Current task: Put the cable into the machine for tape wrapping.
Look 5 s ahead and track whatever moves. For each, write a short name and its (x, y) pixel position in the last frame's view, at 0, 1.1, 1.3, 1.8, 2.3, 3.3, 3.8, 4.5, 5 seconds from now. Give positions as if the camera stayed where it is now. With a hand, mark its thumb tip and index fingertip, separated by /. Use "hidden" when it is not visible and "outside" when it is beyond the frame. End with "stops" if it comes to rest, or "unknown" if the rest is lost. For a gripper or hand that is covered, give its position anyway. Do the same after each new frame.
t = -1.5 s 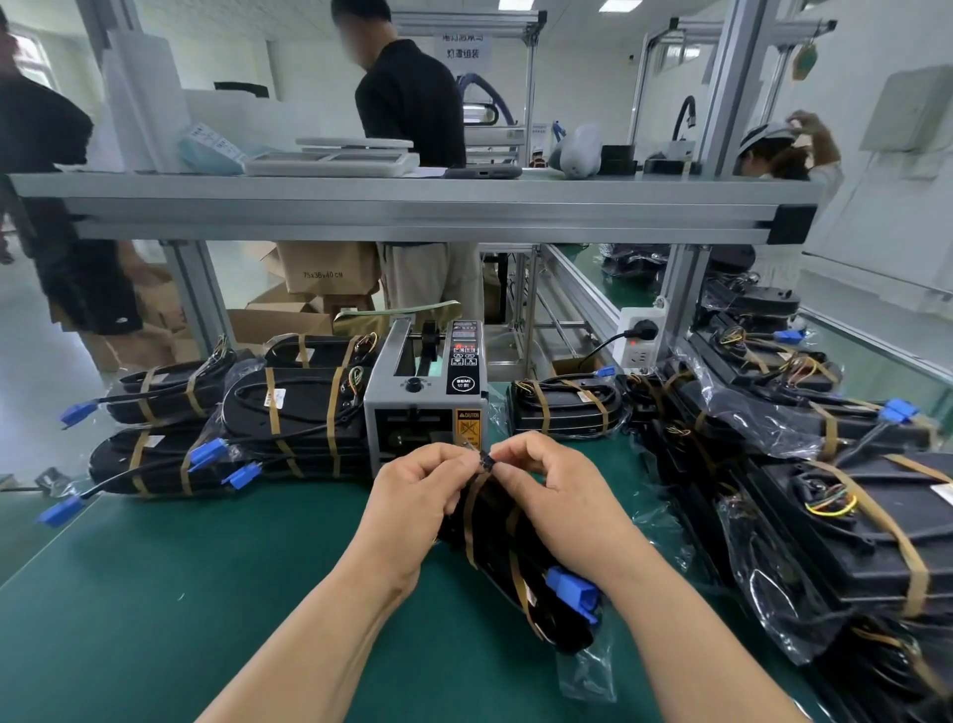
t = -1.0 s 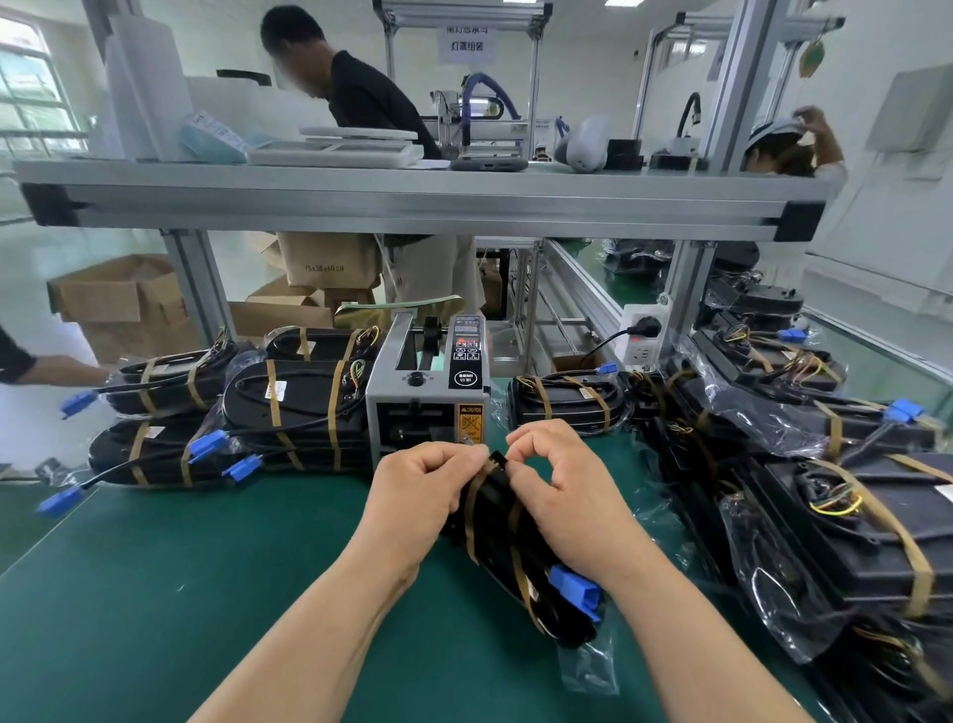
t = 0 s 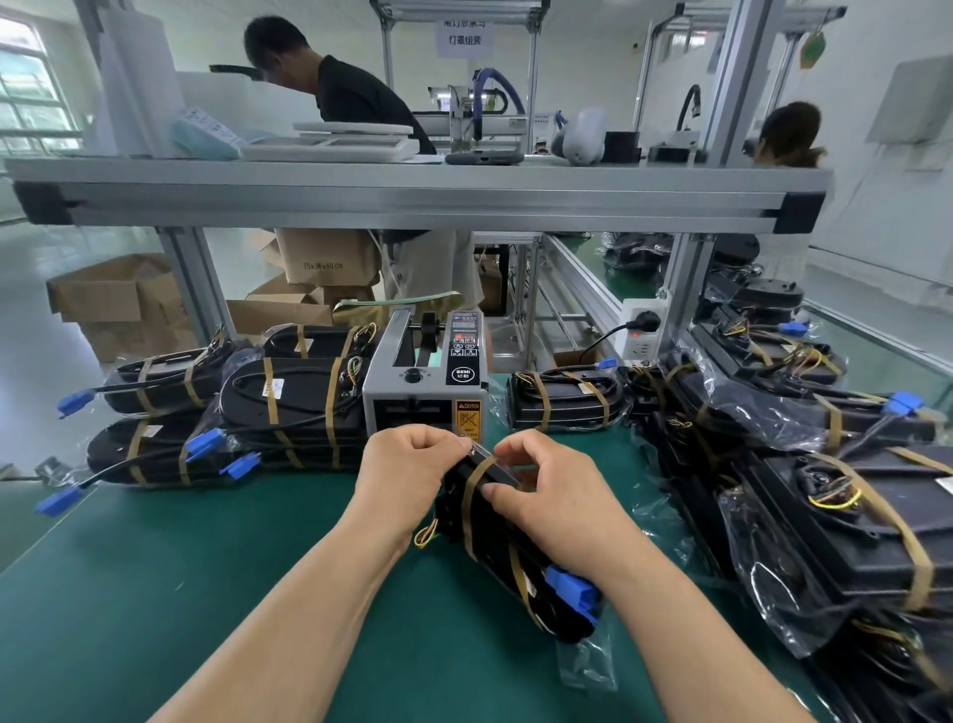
black lamp unit with cable, tan bands and plastic wrap: (514, 549) (515, 549) (515, 549) (516, 555) (533, 517) (528, 536) stops
left hand: (468, 437)/(468, 455) (457, 438)/(458, 455) (445, 453)/(448, 484) (402, 464)/(409, 483) (416, 425)/(414, 433) (519, 472)/(515, 486) (511, 474)/(508, 496) (505, 474)/(473, 444) (534, 485)/(490, 454)
right hand: (480, 486)/(489, 461) (480, 486)/(487, 465) (482, 489)/(488, 467) (427, 470)/(477, 469) (544, 477)/(544, 425) (583, 475)/(526, 470) (586, 485)/(517, 479) (578, 487)/(512, 476) (588, 482)/(527, 472)

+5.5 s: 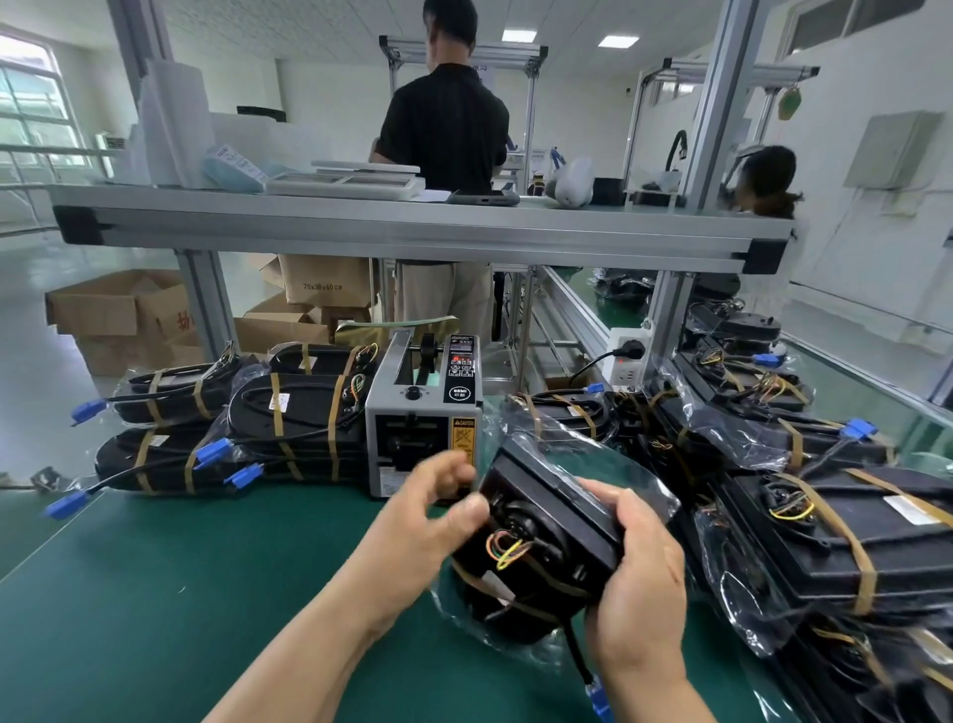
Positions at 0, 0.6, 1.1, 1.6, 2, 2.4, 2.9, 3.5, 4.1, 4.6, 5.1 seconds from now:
black lamp unit with cable, tan bands and plastic wrap: (533, 544) (475, 550) (489, 567) (506, 547) (509, 548) (528, 560) (530, 563) (529, 558) (526, 550) (518, 547) (512, 551)
left hand: (505, 498)/(482, 459) (493, 578)/(501, 490) (515, 573)/(517, 494) (414, 437)/(415, 444) (435, 436)/(428, 445) (549, 530)/(544, 546) (551, 531)/(548, 544) (556, 535)/(548, 543) (566, 544)/(533, 519) (534, 524)/(516, 493) (538, 535)/(503, 514)
right hand: (614, 494)/(560, 483) (534, 528)/(522, 487) (564, 512)/(530, 502) (580, 521)/(548, 504) (571, 519)/(541, 501) (569, 518)/(543, 501) (576, 521)/(537, 506) (575, 523)/(535, 505) (573, 526)/(537, 502) (558, 521)/(536, 500) (466, 476)/(490, 474)

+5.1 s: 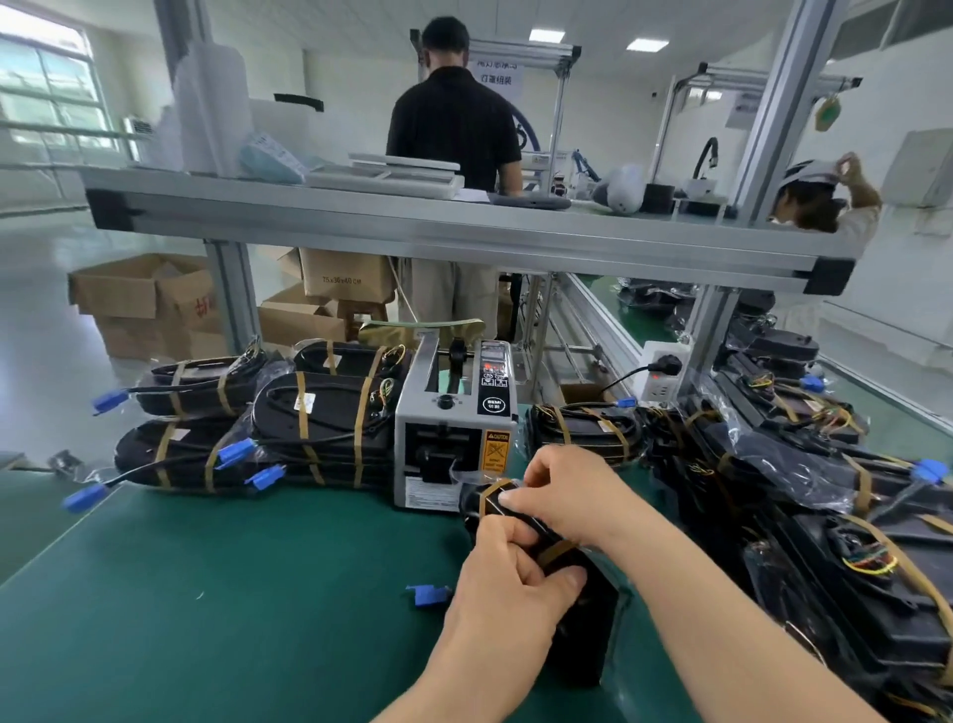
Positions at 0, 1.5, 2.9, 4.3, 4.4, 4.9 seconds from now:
black lamp unit with cable, tan bands and plastic wrap: (551, 581) (538, 585) (534, 585) (559, 573) (572, 573) (402, 621)
left hand: (584, 568)/(544, 542) (504, 477)/(504, 490) (512, 490)/(504, 503) (471, 507)/(464, 477) (449, 523)/(430, 495) (265, 613)/(286, 618)
right hand: (500, 495)/(525, 494) (520, 471)/(527, 491) (538, 480)/(536, 498) (522, 477)/(551, 516) (530, 480)/(546, 516) (349, 518)/(336, 525)

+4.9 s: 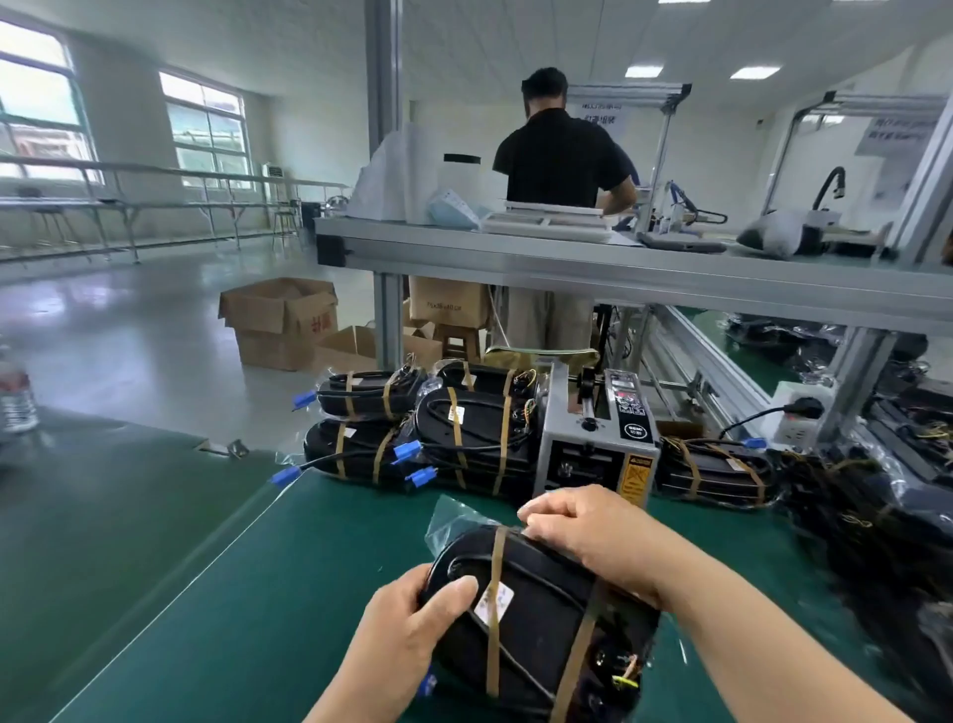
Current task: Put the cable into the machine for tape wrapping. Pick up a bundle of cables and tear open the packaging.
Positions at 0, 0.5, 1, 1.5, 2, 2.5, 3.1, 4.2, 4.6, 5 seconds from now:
black lamp unit with cable, tan bands and plastic wrap: (536, 626) (455, 522) (446, 527) (422, 509) stops
black lamp unit with cable, tan bands and plastic wrap: (718, 474) (718, 474) (718, 474) (718, 474) (720, 466) (711, 468) (712, 492) (710, 492) (716, 503) (744, 535)
left hand: (474, 582)/(470, 595) (400, 469)/(381, 518) (403, 467)/(381, 515) (536, 505)/(537, 501) (712, 446)/(655, 435) (681, 457)/(649, 446) (679, 524)/(659, 501) (696, 500)/(662, 469) (715, 535)/(680, 501) (731, 556)/(692, 541)
right hand: (525, 516)/(510, 521) (475, 556)/(514, 506) (485, 540)/(515, 503) (690, 539)/(700, 522) (750, 474)/(781, 477) (735, 488)/(760, 478) (722, 535)/(743, 511) (735, 502)/(747, 485) (724, 521)/(739, 529) (720, 584)/(723, 572)

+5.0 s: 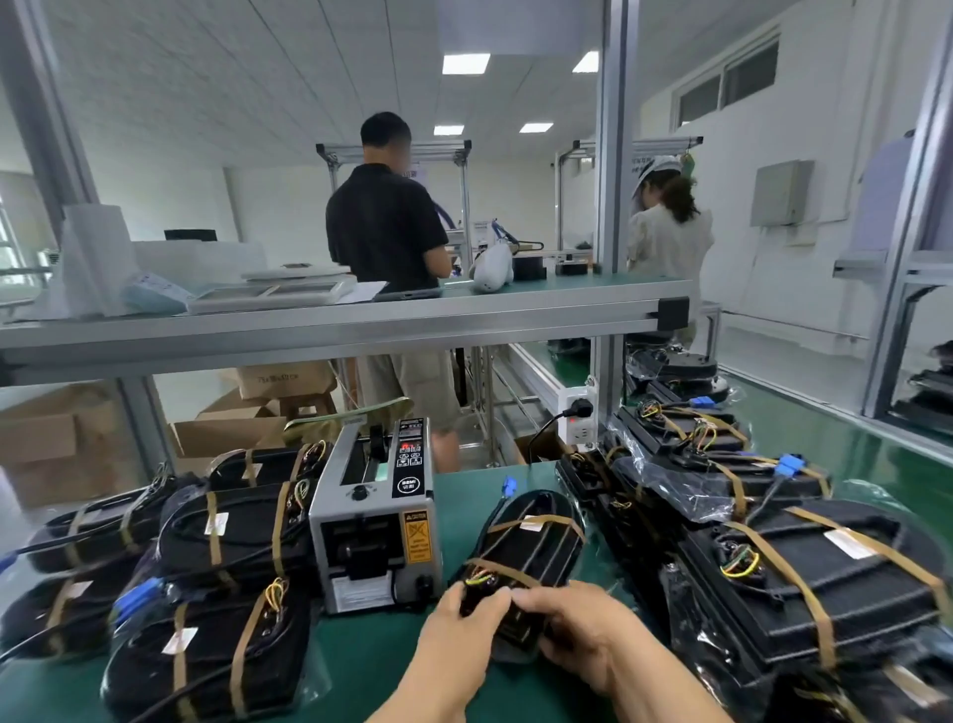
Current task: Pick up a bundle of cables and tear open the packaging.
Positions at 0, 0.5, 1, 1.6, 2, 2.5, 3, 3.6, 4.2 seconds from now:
black lamp unit with cable, tan bands and plastic wrap: (521, 559) outside outside (416, 718) (411, 703) (416, 698) (456, 632) (454, 605) (455, 613)
left hand: (502, 591)/(480, 583) outside (362, 625)/(387, 644) (349, 620)/(345, 652) (370, 659)/(363, 714) (423, 676)/outside (354, 552)/(365, 563) (356, 550)/(337, 554) (430, 546)/(421, 566)
right hand: (505, 621)/(510, 606) outside/(447, 693) outside/(407, 675) outside/(403, 642) outside/(410, 605) outside/(423, 625) (436, 667)/(433, 571) (436, 635)/(441, 545) (442, 642)/(431, 553)

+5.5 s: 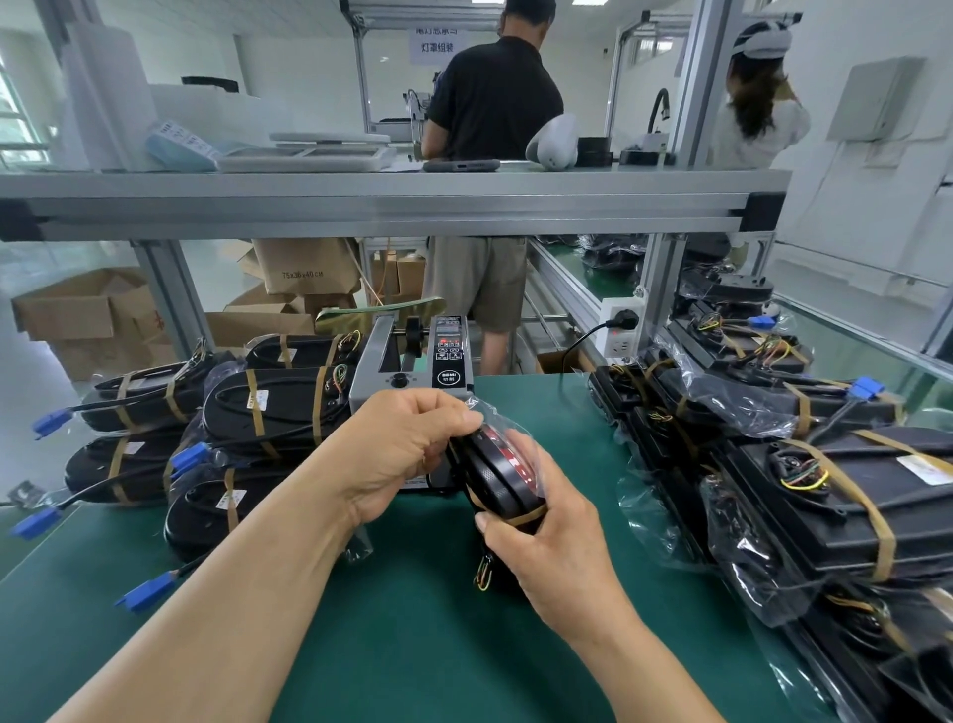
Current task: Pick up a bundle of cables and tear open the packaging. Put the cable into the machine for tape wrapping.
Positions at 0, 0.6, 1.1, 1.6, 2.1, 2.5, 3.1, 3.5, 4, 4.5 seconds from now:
black lamp unit with cable, tan bands and plastic wrap: (502, 489) (503, 489) (503, 490) (501, 488) (505, 492) (504, 515) (453, 552) (457, 558) (487, 531) (476, 531)
left hand: (478, 417)/(478, 427) (483, 428)/(480, 438) (481, 427)/(475, 437) (479, 415)/(471, 428) (482, 434)/(474, 423) (448, 462)/(433, 460) (498, 584)/(475, 497) (511, 591)/(493, 494) (369, 434)/(384, 442) (399, 428)/(403, 437)
right hand: (486, 524)/(487, 436) (484, 525)/(485, 436) (484, 525)/(487, 436) (483, 526)/(487, 438) (487, 525)/(489, 434) (493, 547)/(499, 456) (518, 546)/(505, 487) (531, 509)/(526, 533) (577, 486)/(554, 511) (562, 503)/(545, 522)

